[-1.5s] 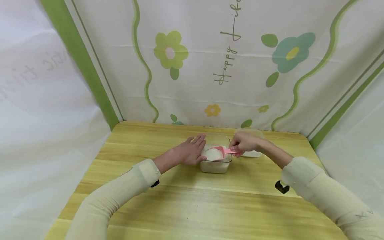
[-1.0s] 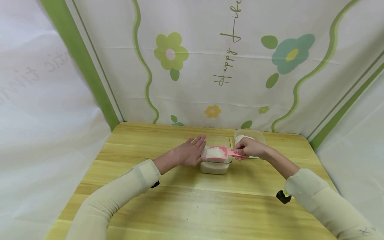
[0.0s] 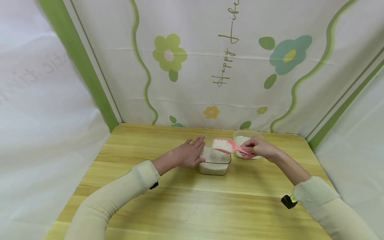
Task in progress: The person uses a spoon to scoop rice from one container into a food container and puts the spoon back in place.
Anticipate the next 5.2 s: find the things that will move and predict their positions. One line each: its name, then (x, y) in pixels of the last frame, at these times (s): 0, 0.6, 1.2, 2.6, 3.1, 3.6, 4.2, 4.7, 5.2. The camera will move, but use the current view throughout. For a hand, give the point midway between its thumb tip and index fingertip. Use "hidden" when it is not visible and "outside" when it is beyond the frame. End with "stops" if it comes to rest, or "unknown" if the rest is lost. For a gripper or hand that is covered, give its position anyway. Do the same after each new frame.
pink plastic scoop: (229, 146) (237, 146) (251, 145) (270, 144) (270, 145) (272, 144) (272, 142) stops
right hand: (243, 152) (251, 153) (265, 152) (284, 150) (285, 151) (286, 149) (286, 148) (286, 148) (286, 145)

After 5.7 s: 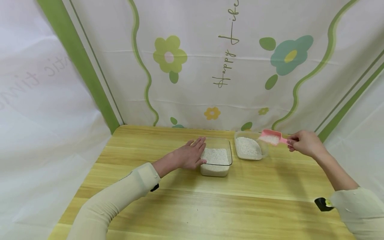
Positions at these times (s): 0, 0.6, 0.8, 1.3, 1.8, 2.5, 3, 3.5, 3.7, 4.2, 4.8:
pink plastic scoop: (275, 138) (275, 136) (276, 135) (274, 135) (273, 135) (271, 136) (255, 134) (231, 144) (224, 146) (216, 147) (214, 151)
right hand: (289, 143) (290, 141) (291, 141) (290, 141) (286, 139) (285, 140) (271, 137) (248, 145) (241, 147) (229, 144) (221, 147)

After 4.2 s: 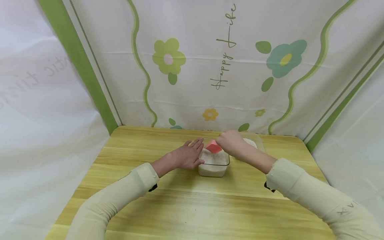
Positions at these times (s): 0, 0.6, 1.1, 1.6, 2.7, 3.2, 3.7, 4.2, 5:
pink plastic scoop: (214, 147) (212, 151) (214, 156) (217, 156) (221, 151) (225, 149) (234, 146) (241, 146) (255, 145)
right hand: (226, 144) (219, 147) (224, 149) (228, 154) (236, 155) (239, 153) (248, 151) (256, 151) (269, 151)

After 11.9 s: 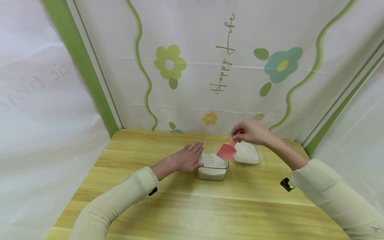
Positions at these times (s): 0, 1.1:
pink plastic scoop: (229, 149) (212, 156)
right hand: (234, 140) (209, 142)

